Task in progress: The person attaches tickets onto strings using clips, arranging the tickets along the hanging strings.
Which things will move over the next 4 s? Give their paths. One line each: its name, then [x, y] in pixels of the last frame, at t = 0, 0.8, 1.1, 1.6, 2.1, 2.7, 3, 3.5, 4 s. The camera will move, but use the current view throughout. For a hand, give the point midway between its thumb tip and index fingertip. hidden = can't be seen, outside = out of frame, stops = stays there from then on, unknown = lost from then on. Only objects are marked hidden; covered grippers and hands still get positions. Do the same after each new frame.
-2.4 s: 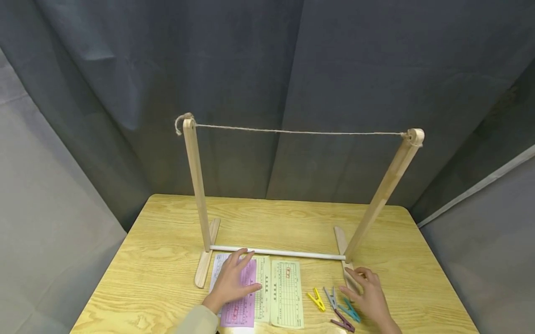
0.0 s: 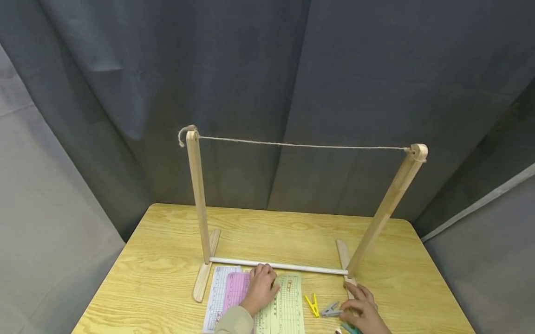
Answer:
pale green ticket: [288, 305] [286, 304] [287, 300] [285, 287] [275, 270] [264, 250] [259, 237] [245, 214] [239, 203]
gray clip: [331, 310] [340, 299] [342, 294] [342, 286] [337, 272] [335, 252] [331, 243] [320, 222] [308, 200]
left hand: [285, 281] [288, 279] [288, 279] [282, 270] [271, 254] [258, 234] [251, 223] [236, 199] [229, 183]
right hand: [345, 308] [349, 283] [349, 282] [348, 273] [345, 263] [343, 246] [339, 238] [330, 218] [316, 197]

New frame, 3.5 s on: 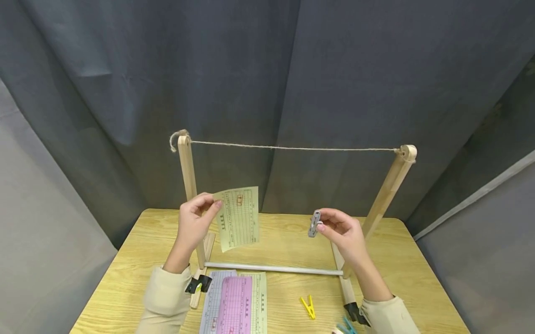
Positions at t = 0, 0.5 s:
pale green ticket: [238, 218] [232, 206]
gray clip: [314, 224] [301, 202]
left hand: [230, 203] [222, 187]
right hand: [323, 219] [309, 199]

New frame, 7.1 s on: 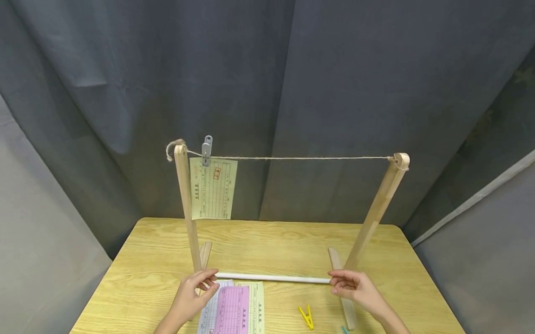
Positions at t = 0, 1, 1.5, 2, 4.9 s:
left hand: [227, 275] [243, 288] [246, 289] [250, 289] [233, 292]
right hand: [336, 278] [352, 308] [351, 313] [354, 321] [350, 321]

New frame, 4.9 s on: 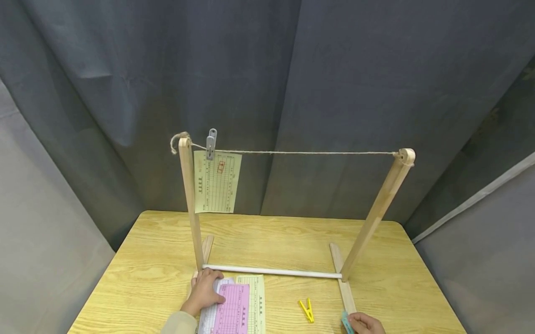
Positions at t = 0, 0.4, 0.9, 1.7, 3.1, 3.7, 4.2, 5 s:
pink ticket: [232, 313] [232, 313] [232, 313] [230, 312] [234, 293] [238, 278] [245, 270] [256, 251]
blue clip: [347, 324] [347, 320] [342, 319] [341, 322] [341, 312] [344, 298] [344, 283] [340, 251]
left hand: [234, 285] [234, 286] [234, 288] [235, 285] [240, 266] [244, 260] [248, 252] [256, 234]
right hand: [350, 315] [348, 301] [343, 301] [343, 303] [345, 294] [348, 281] [348, 269] [344, 243]

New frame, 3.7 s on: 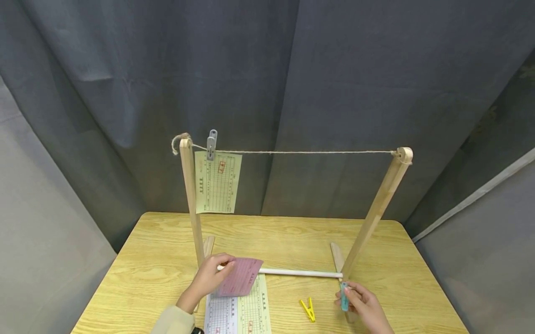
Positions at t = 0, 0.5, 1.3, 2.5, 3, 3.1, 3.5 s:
pink ticket: [239, 277] [246, 269] [257, 250] [267, 218] [271, 205] [272, 203] [273, 196]
blue clip: [344, 297] [345, 282] [341, 250] [326, 202] [323, 178] [320, 173] [304, 142]
left hand: [245, 259] [249, 251] [257, 233] [264, 199] [265, 184] [265, 183] [267, 176]
right hand: [349, 280] [349, 267] [344, 242] [331, 195] [329, 172] [326, 167] [310, 139]

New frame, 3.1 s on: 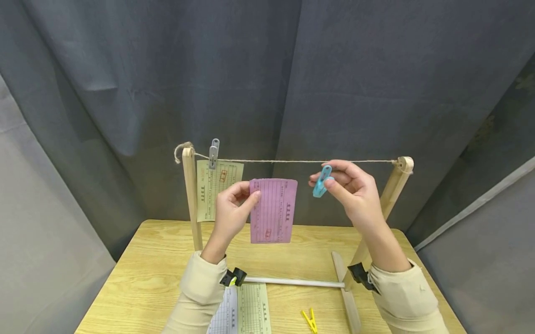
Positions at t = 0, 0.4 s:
blue clip: [322, 181] [305, 151]
right hand: [328, 175] [312, 147]

